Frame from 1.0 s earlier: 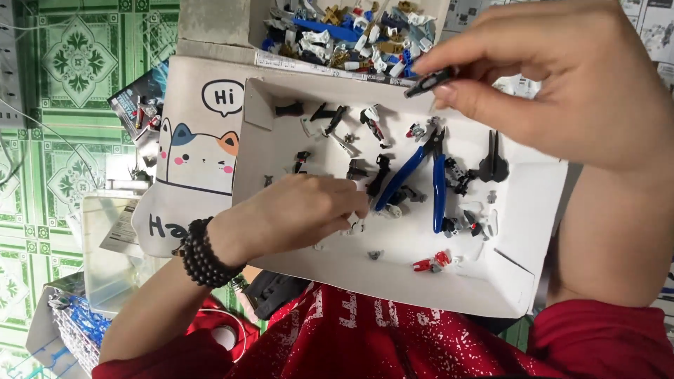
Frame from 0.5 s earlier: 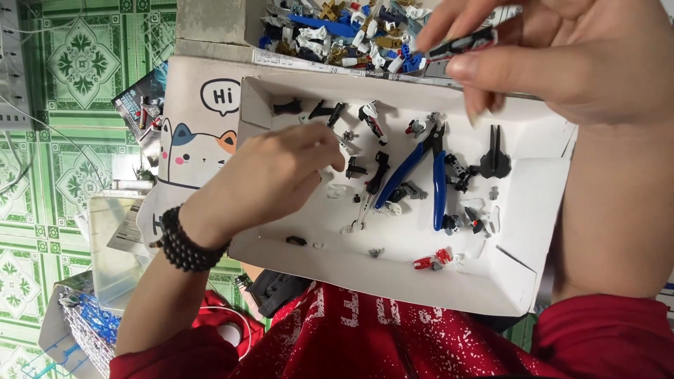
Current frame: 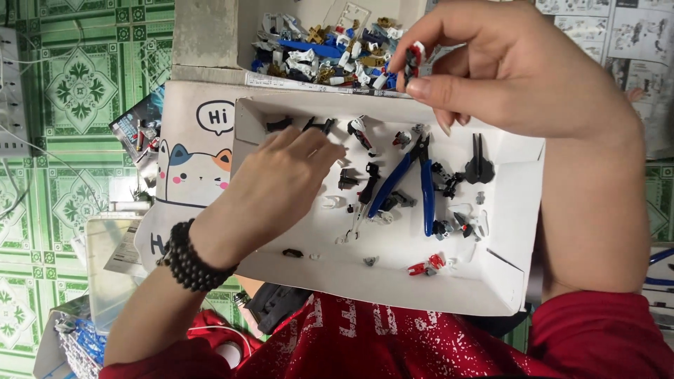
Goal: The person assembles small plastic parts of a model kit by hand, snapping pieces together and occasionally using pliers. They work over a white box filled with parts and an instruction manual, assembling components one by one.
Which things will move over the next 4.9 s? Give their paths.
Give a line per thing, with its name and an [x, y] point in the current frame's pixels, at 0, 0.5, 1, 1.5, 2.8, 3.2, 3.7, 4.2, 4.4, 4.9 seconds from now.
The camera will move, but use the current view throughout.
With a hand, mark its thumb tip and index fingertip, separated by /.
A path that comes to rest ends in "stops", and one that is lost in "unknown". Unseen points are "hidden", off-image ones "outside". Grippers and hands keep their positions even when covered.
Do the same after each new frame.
black, red and white model part: [414, 61] [417, 54] outside outside outside outside outside outside [509, 5] outside
grey, black and white model part: [401, 139] [413, 118] [442, 66] outside outside outside outside outside outside outside
left hand: [320, 164]/[340, 147] [384, 153]/[394, 139] [439, 97]/[504, 40] [463, 15]/outside outside outside outside outside outside outside
right hand: [423, 95]/[402, 64] [423, 87]/[404, 67] [542, 51]/outside [528, 46]/outside [542, 8]/outside [537, 9]/outside outside [545, 7]/outside [535, 19]/outside [521, 21]/outside

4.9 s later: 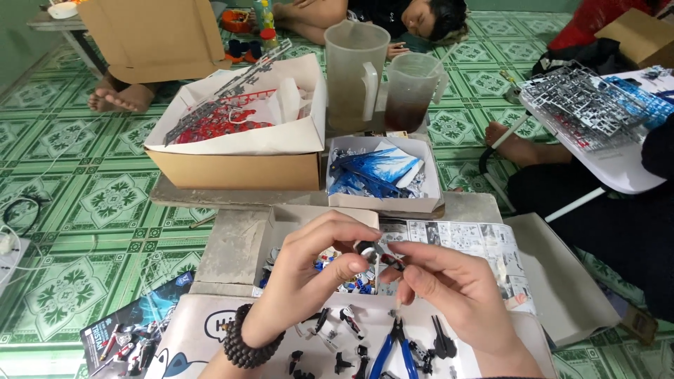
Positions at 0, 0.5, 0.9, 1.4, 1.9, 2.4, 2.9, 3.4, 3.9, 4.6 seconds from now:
black, red and white model part: [392, 262] [385, 263] [380, 265] [378, 265] [386, 259] [387, 260] [386, 259] [386, 259] [379, 257] hidden
left hand: [371, 263]/[376, 242] [372, 255]/[367, 249] [373, 253]/[367, 251] [376, 251]/[370, 248] [375, 259]/[388, 229] [374, 258]/[389, 234] [372, 255]/[386, 235] [371, 250]/[383, 232] [374, 259]/[385, 238] outside/[333, 378]
right hand: [411, 279]/[394, 249] [399, 280]/[382, 251] [390, 279]/[376, 256] [386, 280]/[373, 267] [394, 271]/[385, 264] [389, 272]/[385, 271] [390, 271]/[385, 269] [406, 258]/[381, 253] [386, 278]/[387, 226] [395, 268]/[386, 253]

